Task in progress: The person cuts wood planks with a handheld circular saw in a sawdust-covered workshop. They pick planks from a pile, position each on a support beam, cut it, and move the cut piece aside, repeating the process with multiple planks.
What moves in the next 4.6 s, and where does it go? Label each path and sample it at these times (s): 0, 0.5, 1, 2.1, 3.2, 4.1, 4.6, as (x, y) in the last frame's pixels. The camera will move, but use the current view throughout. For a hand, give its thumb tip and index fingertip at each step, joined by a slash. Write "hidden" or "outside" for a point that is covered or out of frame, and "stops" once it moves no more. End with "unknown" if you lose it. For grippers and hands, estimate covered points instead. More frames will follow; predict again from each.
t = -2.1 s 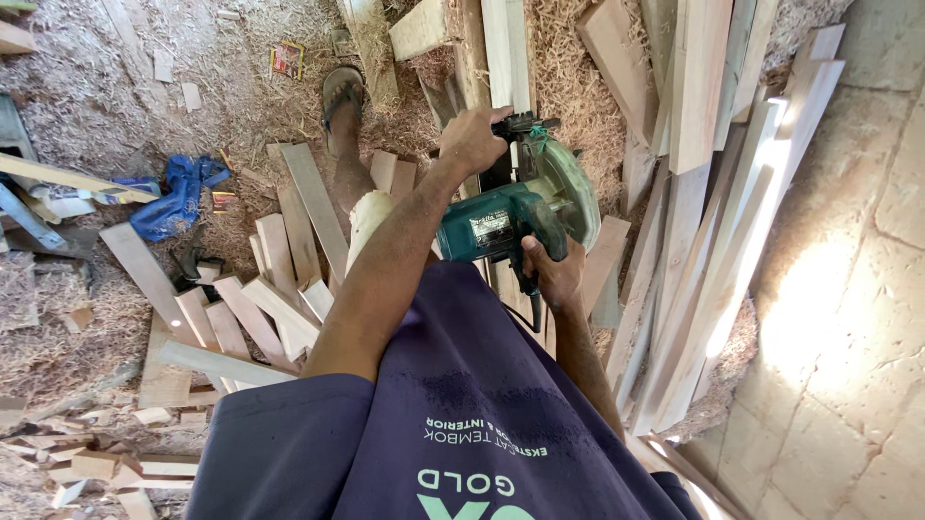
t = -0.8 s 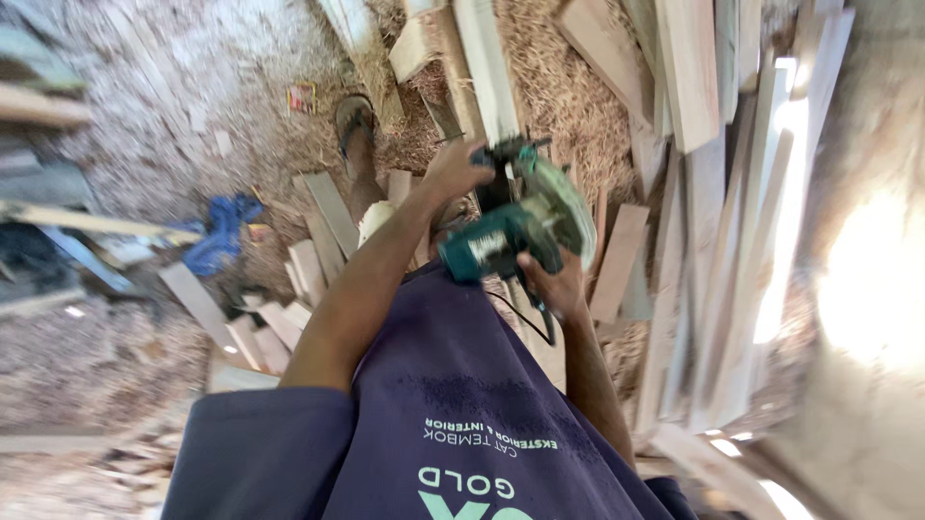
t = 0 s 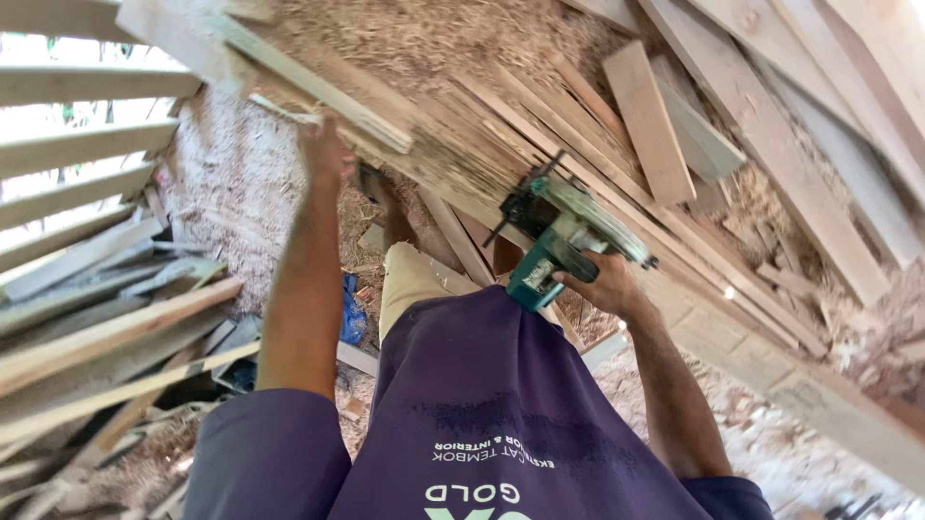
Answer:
teal circular saw: (567, 243) (559, 249) (564, 249) (569, 236) (445, 191) (422, 163) (405, 152)
short pale wooden plank: (315, 84) (368, 106) (663, 111) stops
short pinkish wooden plank: outside outside outside (354, 117) (294, 52) stops
left hand: (332, 109)/(335, 121) (392, 122)/(389, 126) outside/(503, 8) (357, 83)/(319, 90) (412, 160)/(368, 103) (386, 132)/(378, 93) (373, 115)/(367, 78)
right hand: (557, 280)/(574, 276) (544, 284)/(560, 284) (544, 287)/(559, 288) (574, 273)/(588, 270) (418, 234)/(450, 225) (410, 198)/(435, 198) (385, 184)/(412, 186)

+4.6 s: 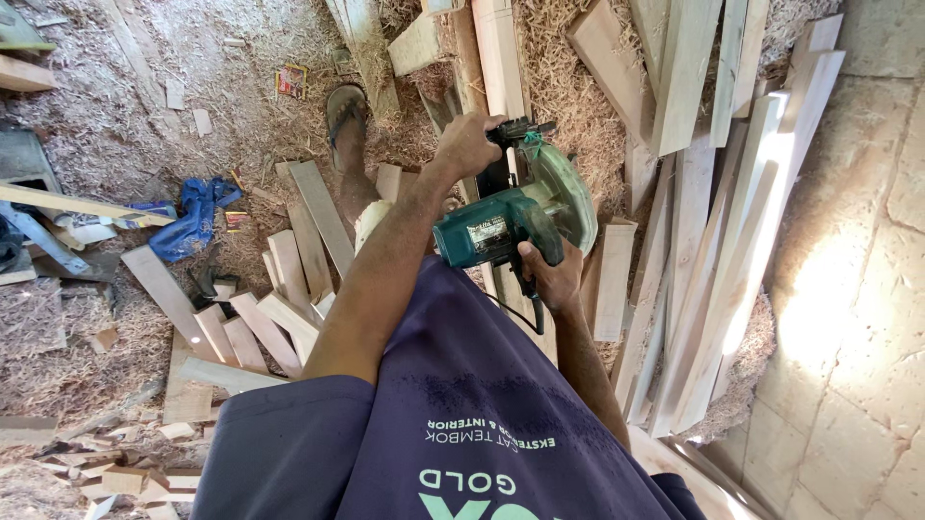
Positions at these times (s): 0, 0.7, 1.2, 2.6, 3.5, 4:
teal circular saw: (517, 214) (516, 196) (525, 244) (532, 280) (519, 238) (516, 221)
short pinkish wooden plank: (499, 61) (499, 61) (499, 61) (495, 96) (497, 86) (497, 86)
left hand: (492, 153)/(505, 122) (491, 131)/(506, 103) (507, 128)/(477, 108) (484, 174)/(474, 100) (500, 172)/(508, 135) (492, 156)/(508, 126)
right hand: (520, 241)/(526, 252) (520, 223)/(524, 230) (519, 278)/(522, 283) (522, 310)/(523, 313) (522, 269)/(526, 275) (522, 251)/(526, 256)

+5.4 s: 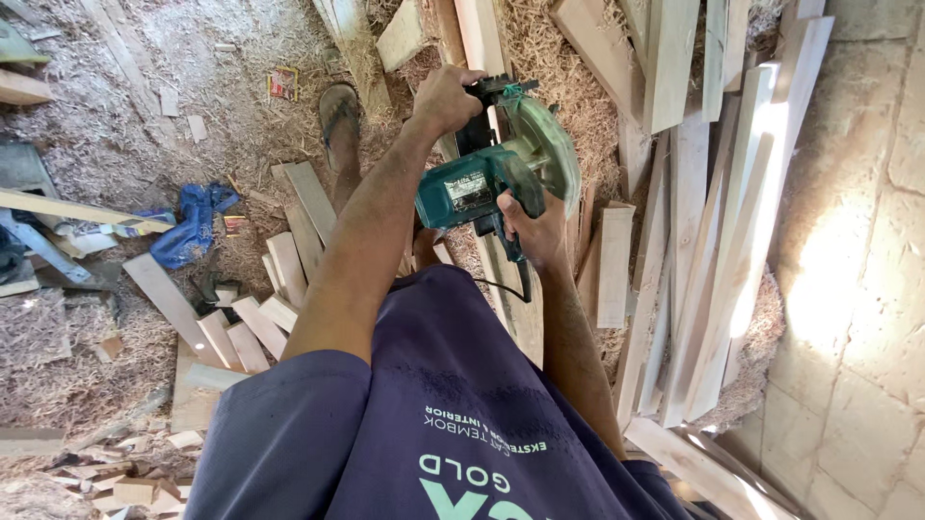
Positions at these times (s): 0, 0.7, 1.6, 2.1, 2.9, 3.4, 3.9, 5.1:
teal circular saw: (500, 168) (538, 310) (522, 319) (513, 319) (523, 309) (529, 305) (532, 306) (518, 261)
short pinkish wooden plank: (480, 40) (480, 40) (512, 153) (630, 258) stops
short grey-green wooden plank: (671, 65) (671, 65) (671, 65) (671, 65) (482, 97) (465, 108) (478, 106) (479, 51)
left hand: (475, 108)/(485, 78) (381, 219)/(381, 220) (495, 164)/(487, 168) (596, 117)/(578, 93) (471, 158)/(448, 149) (480, 143)/(433, 88) (487, 118)/(447, 74) (488, 166)/(447, 98)
right hand: (502, 196)/(504, 201) (522, 339)/(531, 326) (507, 342)/(507, 342) (503, 345)/(503, 348) (517, 337)/(516, 335) (526, 334)/(525, 332) (527, 336)/(526, 335) (507, 297)/(515, 294)

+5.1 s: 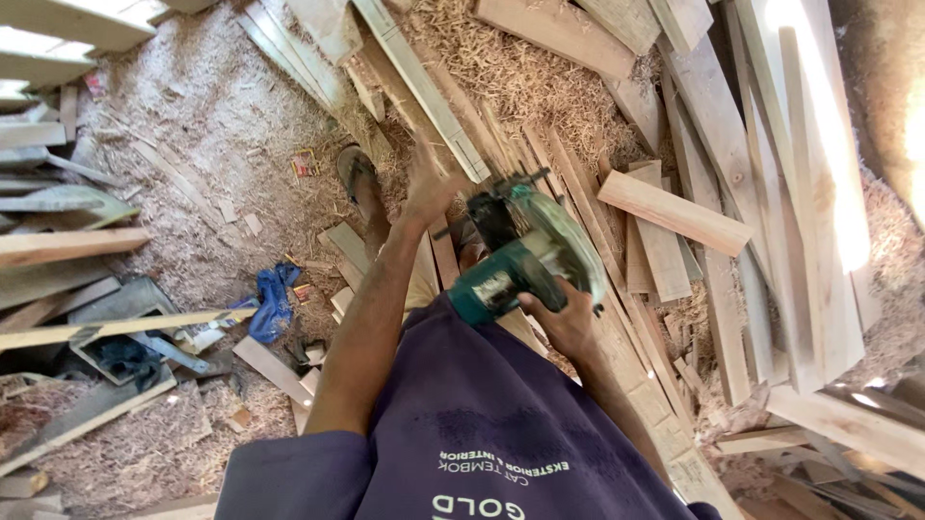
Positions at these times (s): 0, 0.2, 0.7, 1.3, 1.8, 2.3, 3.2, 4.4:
teal circular saw: (526, 257) (511, 249) (506, 233) (491, 206) (477, 184) (468, 174) (592, 324) (503, 245)
short grey-green wooden plank: (425, 90) (425, 90) (425, 90) (425, 90) (425, 90) (425, 90) (436, 129) (423, 87)
left hand: (472, 173)/(413, 124) (481, 201)/(439, 134) (472, 189)/(456, 129) (458, 152)/(457, 129) (446, 130)/(455, 103) (444, 120)/(451, 93) (457, 132)/(451, 97) (468, 195)/(439, 123)
right hand: (521, 298)/(537, 290) (501, 285)/(515, 279) (499, 268)/(513, 269) (484, 232)/(500, 241) (473, 211)/(491, 218) (461, 204)/(477, 209) (588, 342)/(596, 334) (502, 273)/(513, 274)

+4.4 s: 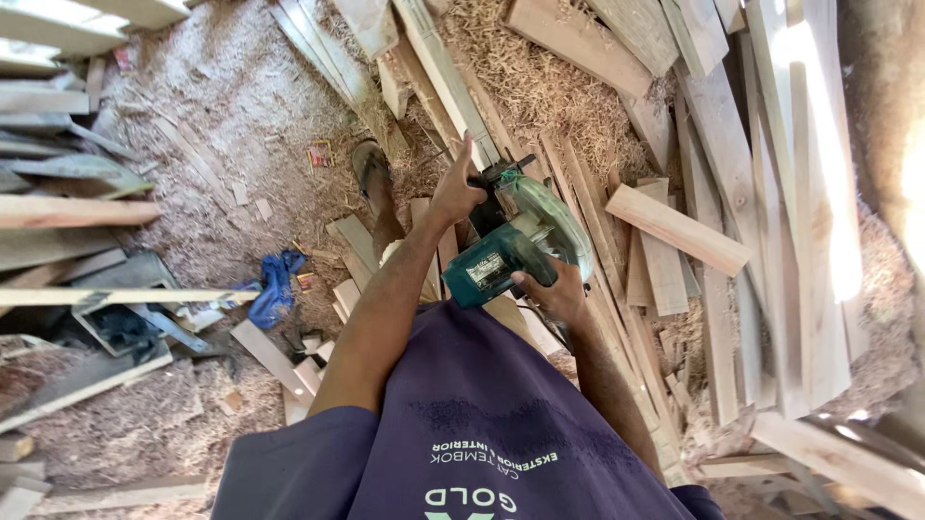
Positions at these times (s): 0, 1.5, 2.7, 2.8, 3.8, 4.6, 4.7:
teal circular saw: (515, 246) (494, 190) (563, 291) (579, 301) (559, 310) (563, 305) (565, 298)
short grey-green wooden plank: (448, 81) (448, 81) (448, 81) (448, 81) (587, 179) (714, 243) (714, 243)
short reddish-brown wooden plank: (580, 43) (580, 43) (580, 43) (580, 43) (580, 43) (554, 69) (527, 95)
left hand: (484, 196)/(462, 125) (465, 138)/(472, 108) (407, 235)/(406, 231) (387, 251)/(386, 246) (561, 237)/(547, 234) (572, 66)/(536, 62) (541, 84)/(492, 75)
right hand: (513, 272)/(523, 274) (490, 213)/(504, 222) (557, 322)/(566, 313) (566, 328)/(577, 313) (550, 329)/(553, 327) (557, 338)/(560, 336) (560, 334)/(563, 330)

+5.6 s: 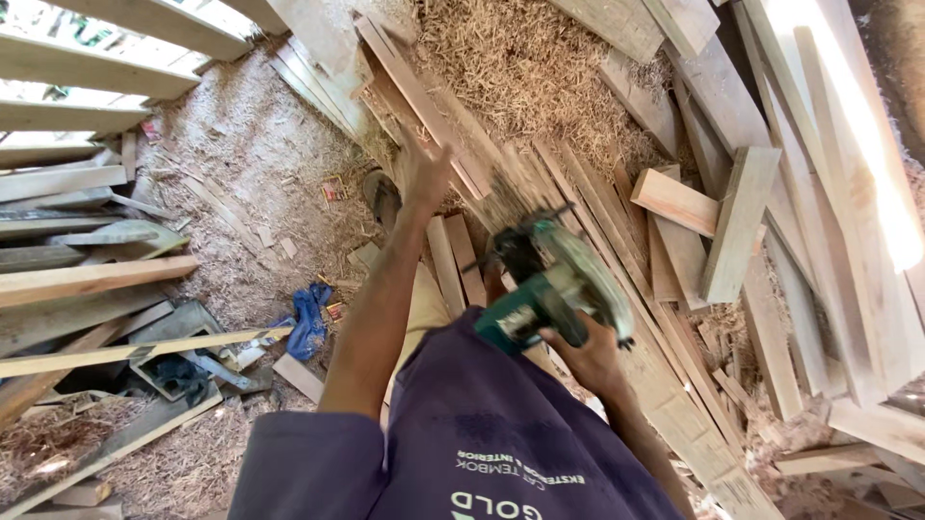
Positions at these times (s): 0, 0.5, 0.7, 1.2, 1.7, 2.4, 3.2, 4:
teal circular saw: (552, 286) (505, 259) (507, 251) (497, 231) (492, 217) (484, 198) (487, 207) (600, 312)
short reddish-brown wooden plank: (422, 107) (420, 88) (420, 88) (420, 88) (420, 88) (420, 88) (420, 88) (484, 128)
left hand: (447, 148)/(402, 120) (470, 215)/(454, 156) (477, 205)/(462, 149) (469, 181)/(470, 148) (463, 166)/(468, 139) (456, 150)/(459, 124) (455, 161)/(446, 168) (503, 139)/(464, 107)
right hand: (543, 334)/(561, 320) (492, 298)/(510, 295) (491, 287)/(504, 286) (493, 263)/(508, 272) (486, 245)/(501, 252) (471, 228)/(495, 236) (479, 240)/(498, 249) (585, 354)/(598, 346)

